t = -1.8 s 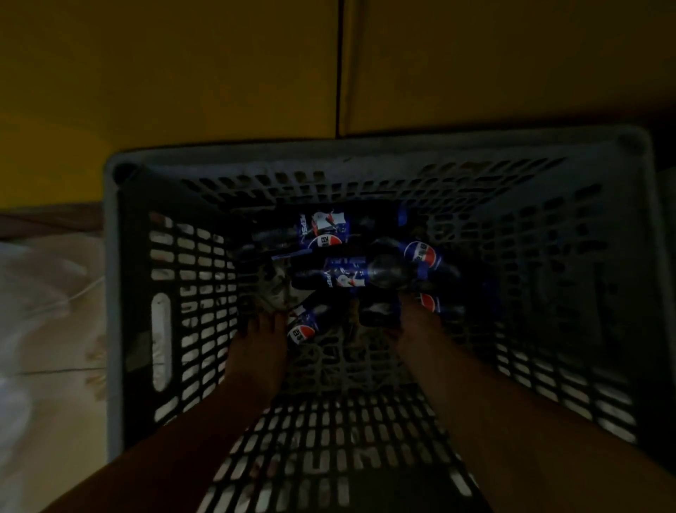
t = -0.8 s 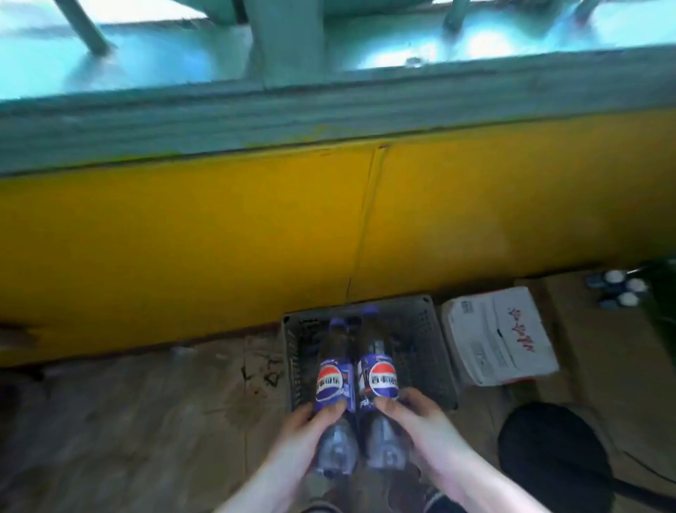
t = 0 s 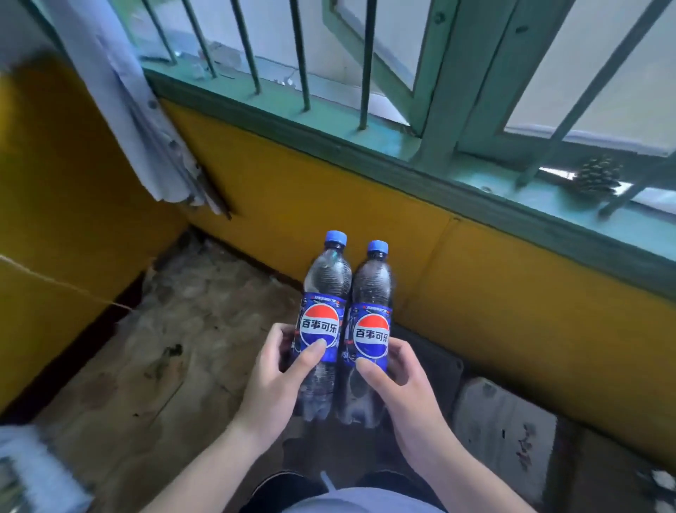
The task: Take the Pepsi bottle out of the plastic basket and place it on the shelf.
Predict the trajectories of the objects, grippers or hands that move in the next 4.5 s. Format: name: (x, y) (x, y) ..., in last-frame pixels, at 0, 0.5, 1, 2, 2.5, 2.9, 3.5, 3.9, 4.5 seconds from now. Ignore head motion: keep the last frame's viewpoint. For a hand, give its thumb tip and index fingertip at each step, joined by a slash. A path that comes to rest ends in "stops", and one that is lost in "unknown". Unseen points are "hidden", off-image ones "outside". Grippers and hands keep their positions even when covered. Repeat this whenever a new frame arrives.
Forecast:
Pepsi bottle with blue cap: (321, 326) outside hidden hidden hidden hidden hidden hidden hidden
Pepsi bottle with blue cap: (369, 334) outside hidden hidden hidden hidden hidden hidden hidden
left hand: (325, 345)/(313, 339) outside unknown
right hand: (352, 365)/(366, 344) outside/(155, 489) unknown

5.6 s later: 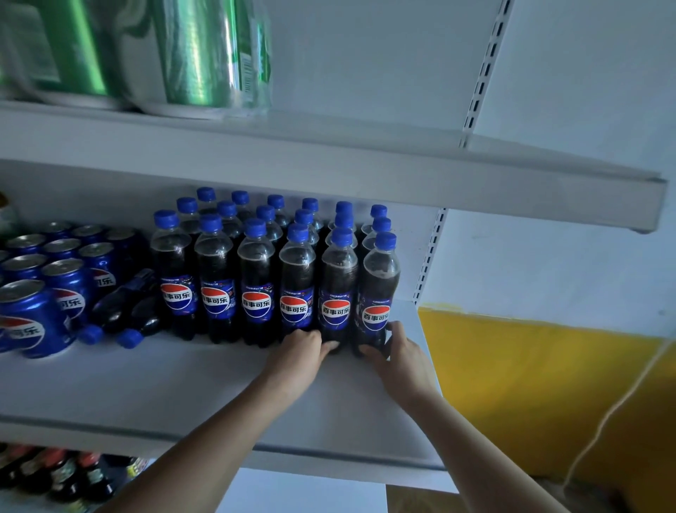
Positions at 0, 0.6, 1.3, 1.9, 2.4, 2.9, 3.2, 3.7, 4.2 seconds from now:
left hand: (337, 339)/(312, 349) (322, 371)/(318, 371) outside unknown
right hand: (365, 343)/(383, 330) (365, 351)/(394, 336) outside unknown

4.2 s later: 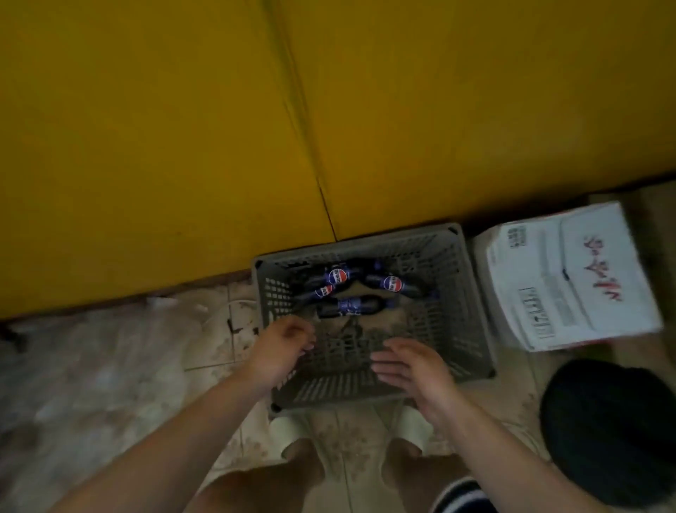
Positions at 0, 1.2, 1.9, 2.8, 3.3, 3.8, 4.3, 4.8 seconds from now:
Pepsi bottle with blue cap: (337, 276) (337, 275) (340, 309) hidden hidden hidden hidden hidden
Pepsi bottle with blue cap: (352, 307) (356, 303) (363, 328) hidden hidden hidden hidden hidden
left hand: (304, 336)/(315, 336) (310, 297)/(315, 271) (340, 314)/(322, 315) unknown
right hand: (398, 348)/(386, 346) (339, 295)/(346, 306) (361, 324)/(354, 336) unknown

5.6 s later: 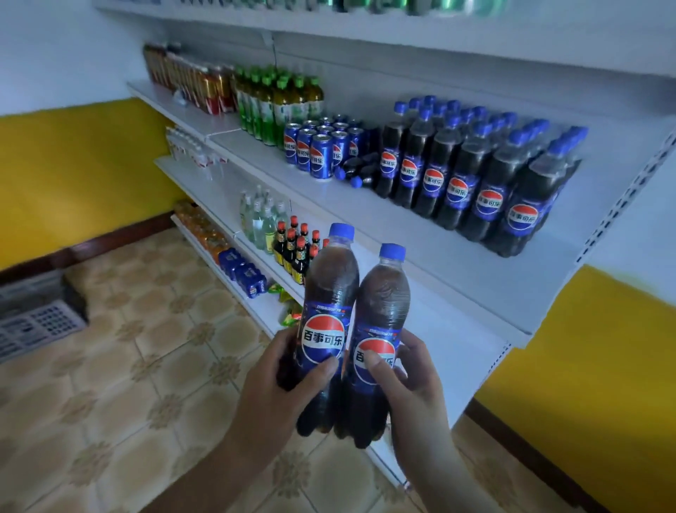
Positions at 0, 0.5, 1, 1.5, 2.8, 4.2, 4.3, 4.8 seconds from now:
Pepsi bottle with blue cap: (325, 331) (327, 199) (344, 153) (356, 153) (372, 156) (373, 187) hidden hidden
Pepsi bottle with blue cap: (376, 347) (357, 200) (361, 151) (373, 157) (388, 159) (400, 172) hidden hidden
left hand: (335, 364)/(325, 337) (341, 251)/(335, 218) (353, 197)/(356, 171) (360, 196)/(367, 173) (372, 193)/(368, 186) (416, 361)/(422, 372) (436, 421)/(440, 435) outside
right hand: (370, 357)/(380, 331) (361, 239)/(379, 215) (369, 192)/(386, 174) (372, 205)/(394, 188) (386, 202)/(404, 208) (461, 471)/(454, 454) outside outside

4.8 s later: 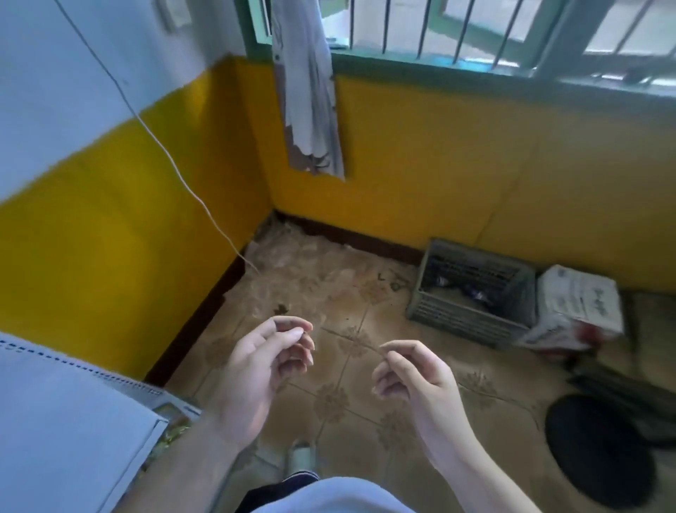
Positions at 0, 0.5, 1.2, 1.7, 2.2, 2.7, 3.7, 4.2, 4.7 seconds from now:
left hand: (294, 336)/(308, 332) (334, 229)/(347, 232) (458, 174)/(469, 175) (504, 163)/(522, 158) (498, 139)/(505, 139) (491, 171)/(496, 174) (443, 280)/(439, 277) (435, 286)/(440, 274) (453, 279)/(446, 281)
right hand: (393, 358)/(381, 358) (415, 254)/(404, 252) (552, 220)/(541, 216) (615, 200)/(602, 197) (575, 185)/(565, 183) (526, 214)/(517, 212) (472, 291)/(469, 293) (478, 291)/(472, 306) (477, 287)/(473, 296)

